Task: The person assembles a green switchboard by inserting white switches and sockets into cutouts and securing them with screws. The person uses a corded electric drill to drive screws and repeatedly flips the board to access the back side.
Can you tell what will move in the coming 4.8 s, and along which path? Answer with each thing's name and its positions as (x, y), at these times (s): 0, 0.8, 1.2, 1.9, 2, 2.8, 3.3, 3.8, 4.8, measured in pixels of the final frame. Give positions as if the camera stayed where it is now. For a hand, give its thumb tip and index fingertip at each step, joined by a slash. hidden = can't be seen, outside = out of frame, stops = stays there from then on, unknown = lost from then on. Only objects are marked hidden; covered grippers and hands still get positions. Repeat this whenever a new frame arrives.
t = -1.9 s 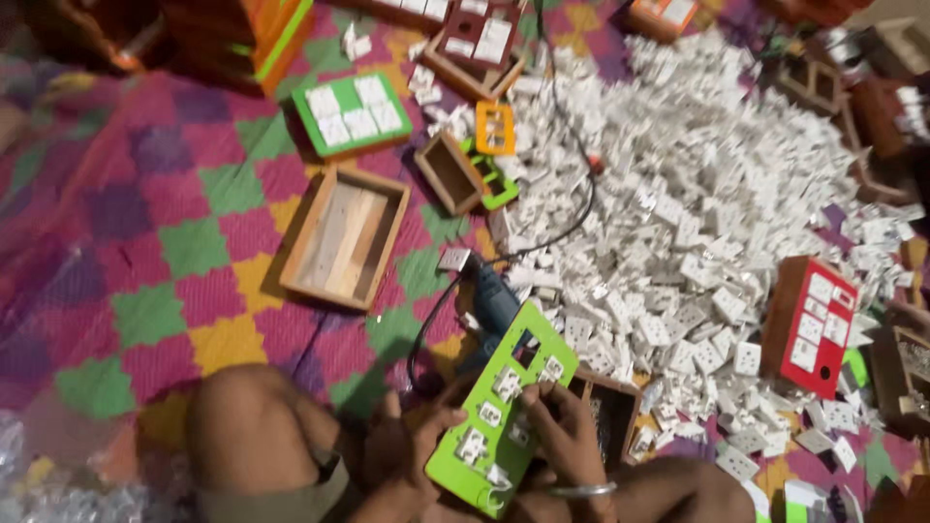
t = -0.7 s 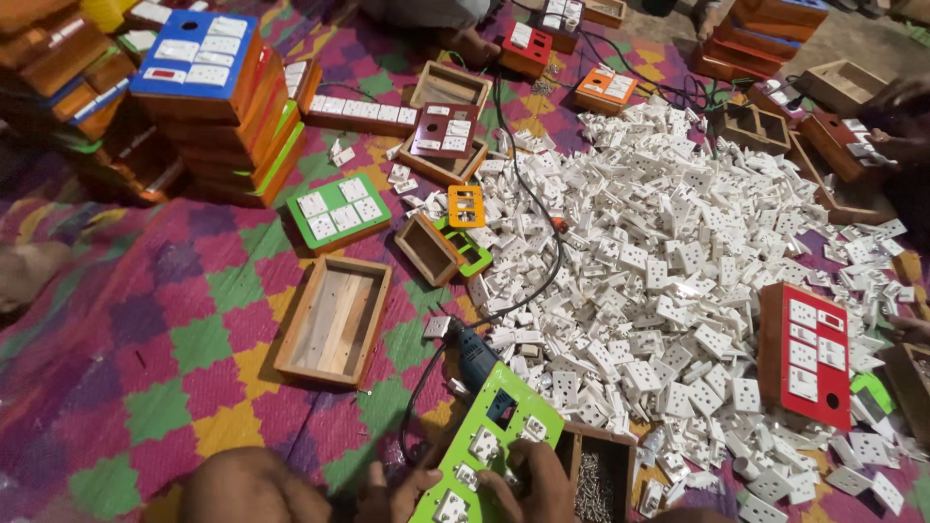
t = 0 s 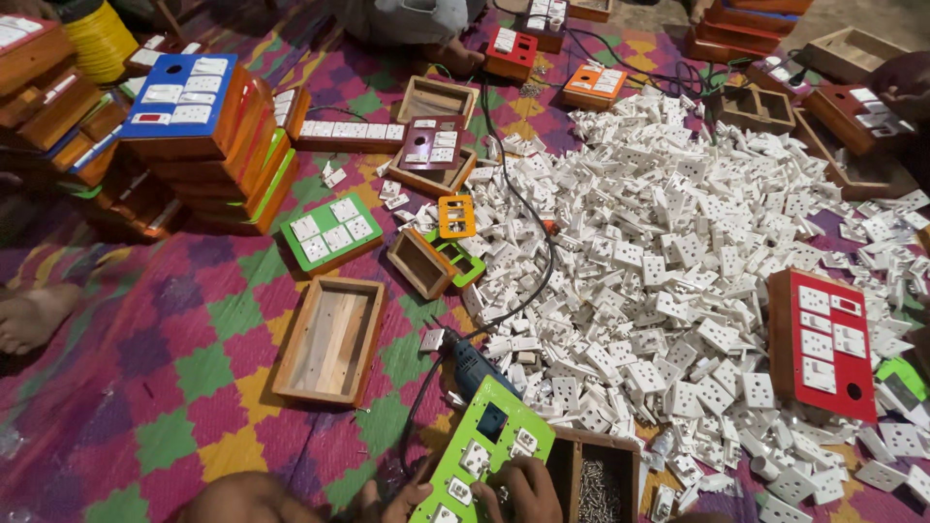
green switchboard panel: (482, 465) (489, 449) (490, 448) (492, 448) (493, 448) (479, 474) (466, 451) (455, 452) (456, 473)
left hand: (403, 440)/(412, 415) (407, 425)/(413, 401) (415, 421)/(420, 398) (418, 418)/(424, 395) (418, 418)/(424, 395) (423, 481)/(448, 449) (404, 466)/(431, 452) (406, 469)/(436, 439) (421, 484)/(453, 446)
right hand: (475, 486)/(500, 472) (482, 466)/(504, 457) (488, 465)/(499, 454) (489, 466)/(500, 457) (489, 465)/(500, 457) (482, 476)/(501, 466) (584, 480)/(590, 482) (570, 468)/(577, 470) (495, 454)/(496, 446)

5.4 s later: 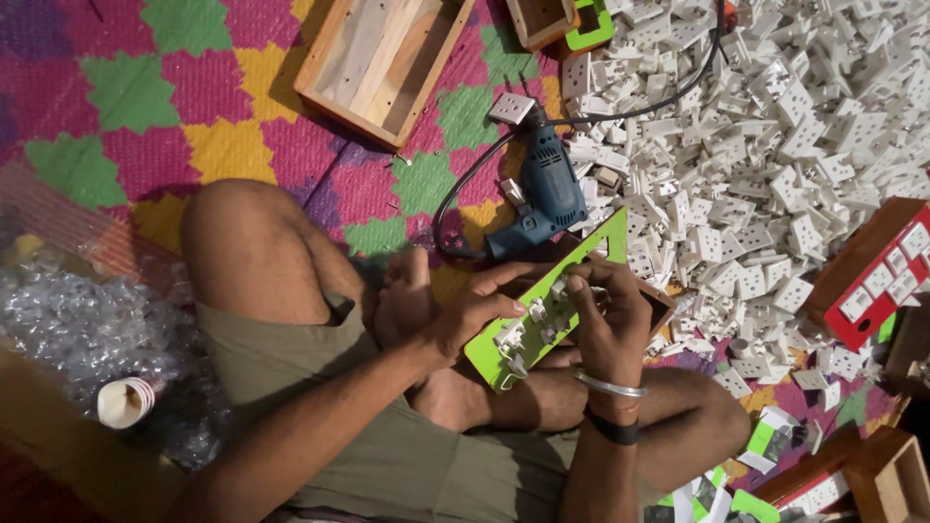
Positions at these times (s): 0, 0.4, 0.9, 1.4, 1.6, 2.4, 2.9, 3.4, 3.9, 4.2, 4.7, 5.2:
green switchboard panel: (549, 299) (548, 301) (541, 302) (542, 305) (533, 309) (550, 287) (533, 313) (535, 315) (636, 238) (485, 227) (516, 222) (519, 229)
left hand: (519, 309)/(553, 272) (517, 312)/(550, 271) (514, 312)/(546, 272) (515, 314)/(542, 274) (511, 312)/(540, 271) (502, 282)/(515, 232) (513, 327)/(542, 281) (515, 326)/(540, 285) (520, 324)/(487, 216) (379, 193)/(428, 175) (414, 180)/(471, 169) (426, 183)/(484, 175)
right hand: (574, 282)/(579, 274) (567, 287)/(574, 285) (557, 283)/(568, 285) (562, 278)/(569, 280) (554, 281)/(562, 280) (547, 276)/(554, 276) (570, 277)/(571, 275) (573, 278)/(587, 277) (698, 319)/(686, 298) (588, 276)/(565, 275) (700, 229)/(703, 210) (714, 220)/(714, 226)

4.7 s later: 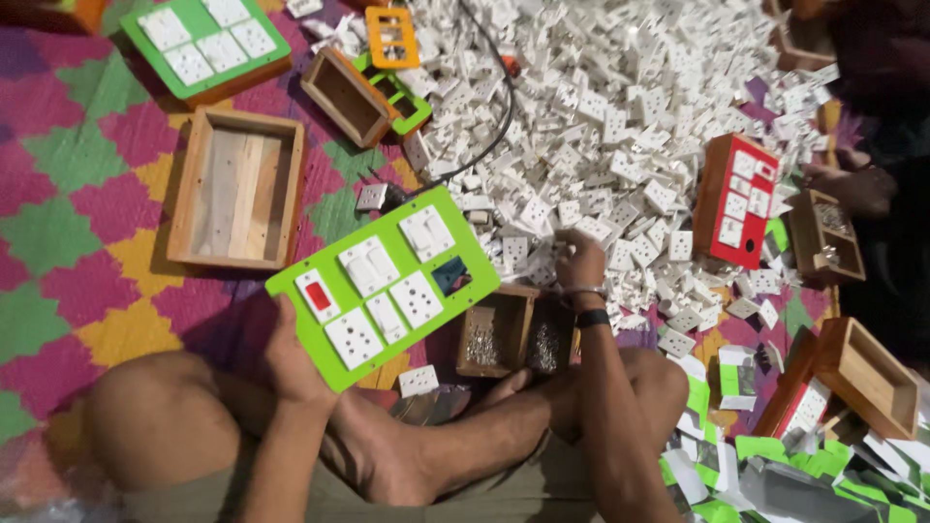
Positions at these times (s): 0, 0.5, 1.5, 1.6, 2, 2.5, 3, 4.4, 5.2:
green switchboard panel: (384, 286) (387, 290) (381, 292) (385, 290) (379, 288) (394, 296) stops
white rocker switch: hidden (573, 244) (438, 284) (444, 285) (437, 280) (448, 298) stops
left hand: (276, 289)/(328, 260) (288, 287)/(341, 260) (292, 290)/(340, 268) (284, 289)/(331, 264) (284, 288)/(334, 261) (290, 296)/(340, 272) (296, 300)/(350, 277) stops
right hand: (546, 228)/(543, 213) (554, 217)/(560, 221) (462, 313)/(457, 299) (516, 258)/(519, 252) (529, 227)/(545, 215) (487, 300)/(487, 291) (472, 303)/(473, 291) (529, 321)/(530, 321) (492, 312)/(485, 306)

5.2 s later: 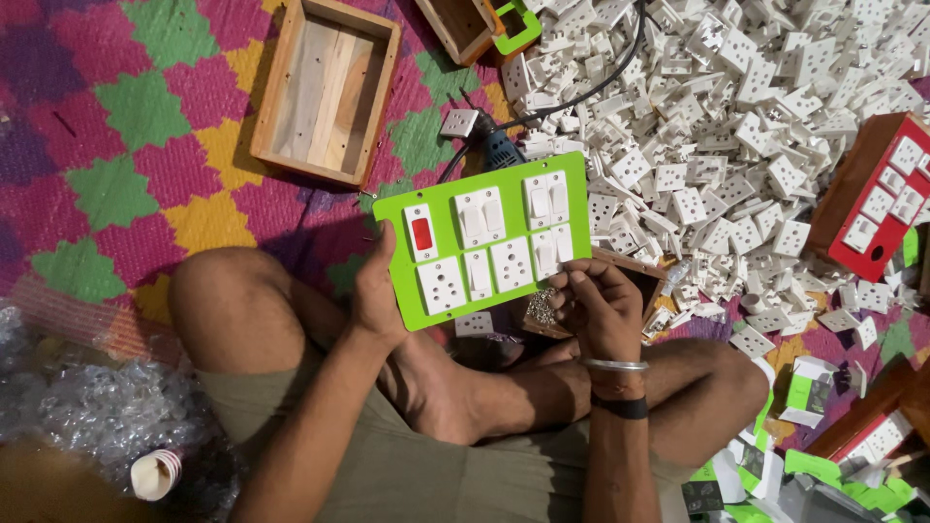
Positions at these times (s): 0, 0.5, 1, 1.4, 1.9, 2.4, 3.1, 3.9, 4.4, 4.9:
white rocker switch: (543, 253) (544, 253) (548, 260) (545, 257) (542, 251) (535, 249) (534, 252) (540, 239) (529, 243) (547, 274)
white rocker switch: (562, 247) (564, 248) (566, 254) (564, 252) (561, 247) (553, 244) (553, 248) (558, 233) (546, 238) (566, 272)
right hand: (578, 275)/(571, 267) (576, 273)/(583, 252) (575, 273)/(586, 257) (574, 278)/(581, 260) (601, 281)/(601, 274) (612, 299)/(619, 291) (558, 292)/(555, 283) (556, 256)/(563, 252) (614, 286)/(621, 283) (616, 289)/(614, 272)

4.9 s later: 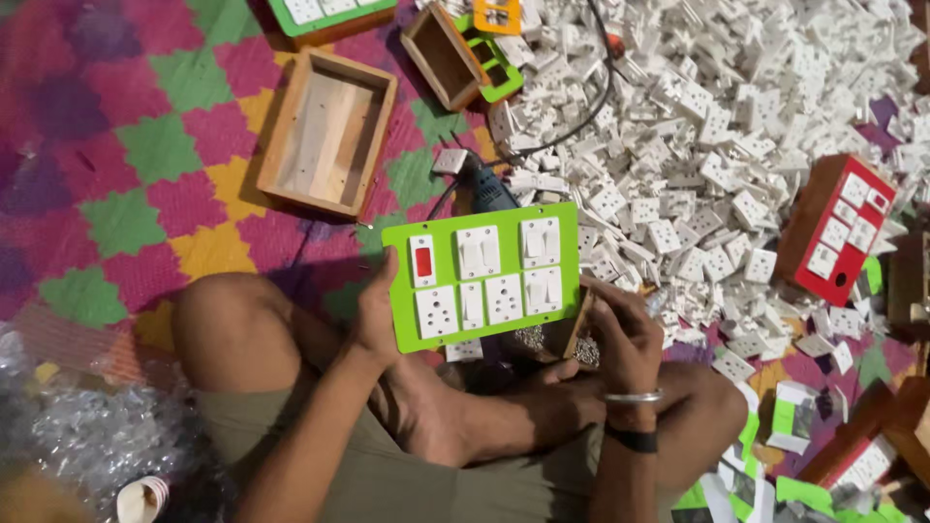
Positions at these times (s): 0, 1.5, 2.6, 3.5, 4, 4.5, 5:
green switchboard panel: (482, 276) (486, 282) (496, 293) (492, 338) (481, 338) (469, 337) (473, 338)
white rocker switch: (535, 291) (531, 299) (536, 317) (540, 365) (529, 359) (513, 356) (509, 355)
white rocker switch: (552, 288) (549, 295) (553, 316) (557, 363) (546, 356) (529, 352) (524, 352)
left hand: (390, 252)/(436, 244) (394, 251)/(440, 241) (423, 266)/(423, 234) (520, 401)/(559, 298) (509, 397)/(543, 296) (499, 339)/(524, 289) (500, 357)/(525, 291)
right hand: (599, 305)/(597, 290) (562, 280)/(566, 268) (566, 305)/(570, 290) (558, 354)/(566, 323) (547, 350)/(552, 326) (542, 348)/(542, 333) (536, 341)/(542, 335)

